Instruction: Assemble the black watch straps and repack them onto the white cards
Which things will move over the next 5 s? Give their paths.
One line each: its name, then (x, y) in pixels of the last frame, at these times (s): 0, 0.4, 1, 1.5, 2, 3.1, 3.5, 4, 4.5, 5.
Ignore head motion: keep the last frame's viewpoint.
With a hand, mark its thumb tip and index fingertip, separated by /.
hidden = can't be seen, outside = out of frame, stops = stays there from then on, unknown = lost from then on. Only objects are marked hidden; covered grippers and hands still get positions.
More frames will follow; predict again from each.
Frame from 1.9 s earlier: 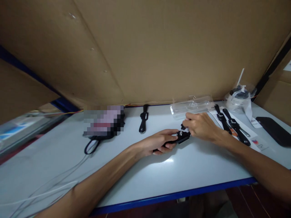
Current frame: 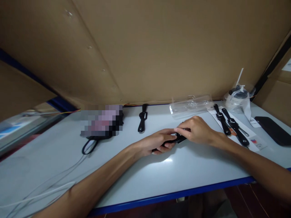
left hand: (179, 137)/(178, 138) (179, 138)/(180, 138) (179, 138)/(180, 139) (180, 138)/(180, 139) (179, 138)/(182, 137) (179, 135)/(182, 137) (178, 134)/(182, 137) (179, 135)/(182, 135) (183, 139)/(178, 141) (185, 141)/(176, 149)
right hand: (177, 129)/(184, 137) (178, 126)/(185, 135) (179, 130)/(186, 138) (180, 130)/(185, 137) (183, 133)/(178, 132) (182, 136)/(179, 134) (181, 135)/(180, 133) (182, 120)/(183, 124) (188, 135)/(197, 139) (188, 139)/(199, 144)

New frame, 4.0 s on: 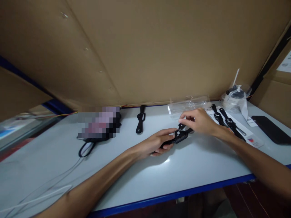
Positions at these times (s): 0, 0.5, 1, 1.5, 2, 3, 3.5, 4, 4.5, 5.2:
black strap-shaped tool with a wide centre: (181, 136) (184, 139) (184, 142) (182, 141) (184, 141) (216, 119) (209, 114) (207, 113) (208, 114) (209, 112)
left hand: (177, 136)/(180, 135) (181, 139)/(176, 142) (183, 141)/(175, 149) (182, 140)/(173, 149) (182, 140)/(175, 147) (175, 124)/(175, 134) (174, 124)/(175, 134) (175, 126)/(175, 135) (174, 124)/(173, 135) (143, 120)/(139, 112)
right hand: (180, 121)/(181, 124) (185, 135)/(195, 139) (186, 139)/(197, 144) (182, 138)/(192, 142) (183, 138)/(193, 142) (218, 110)/(220, 113) (215, 104)/(217, 106) (216, 106)/(214, 102) (198, 115)/(198, 119) (190, 121)/(193, 122)

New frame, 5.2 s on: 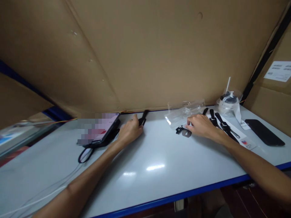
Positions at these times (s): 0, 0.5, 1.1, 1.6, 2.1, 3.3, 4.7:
black strap-shaped tool with a wide centre: (142, 122) (143, 121) (160, 120) (168, 126) (173, 129) (164, 125) (170, 129)
small square metal plate: (186, 133) (187, 135) (177, 132) (176, 130) (173, 128) (162, 124) (169, 126)
left hand: (141, 125)/(138, 117) (140, 125)/(139, 126) (161, 121)/(161, 127) (170, 127)/(167, 135) (174, 131)/(173, 138) (166, 126)/(164, 132) (168, 130)/(168, 137)
right hand: (186, 125)/(190, 126) (187, 139)/(187, 132) (177, 128)/(183, 132) (176, 126)/(180, 132) (175, 129)/(178, 134) (185, 122)/(184, 125) (182, 132)/(180, 134)

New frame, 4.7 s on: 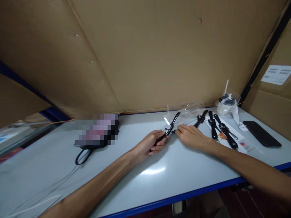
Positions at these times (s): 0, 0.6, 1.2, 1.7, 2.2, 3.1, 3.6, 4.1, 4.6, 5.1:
black strap-shaped tool with a wide centre: (169, 130) (171, 136) (171, 139) (167, 129) (170, 130) (174, 136) (176, 138) stops
small square metal plate: (168, 128) (171, 133) hidden hidden hidden hidden hidden hidden hidden hidden
small black cap piece: (174, 131) (180, 119) (172, 136) (166, 128) (167, 129) (172, 134) hidden hidden hidden hidden
left hand: (167, 131)/(167, 138) (169, 137)/(167, 143) (171, 137)/(167, 146) (167, 131)/(165, 136) (169, 133)/(168, 139) (175, 137)/(171, 143) (175, 139)/(173, 144) (174, 140)/(176, 143) (174, 141)/(177, 142) (177, 139)/(175, 143)
right hand: (181, 134)/(179, 135) (183, 120)/(180, 121) (181, 136)/(172, 139) (186, 128)/(184, 130) (181, 128)/(182, 129) (177, 132)/(177, 135) (177, 131)/(177, 134) (173, 134)/(173, 136) (174, 134)/(176, 136) (176, 133)/(179, 138)

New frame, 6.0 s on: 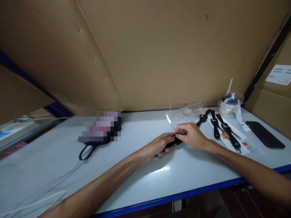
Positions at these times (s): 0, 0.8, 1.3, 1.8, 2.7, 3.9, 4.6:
right hand: (178, 135)/(174, 137) (179, 132)/(179, 136) (177, 134)/(174, 135) (179, 135)/(174, 135) (176, 133)/(176, 138) (176, 132)/(183, 140) (177, 126)/(184, 137)

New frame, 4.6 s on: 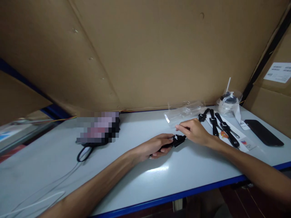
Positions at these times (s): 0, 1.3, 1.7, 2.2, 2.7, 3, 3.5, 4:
right hand: (175, 126)/(182, 137) (175, 129)/(179, 138) (185, 140)/(179, 133) (184, 147)/(175, 137) (184, 144)/(178, 138) stops

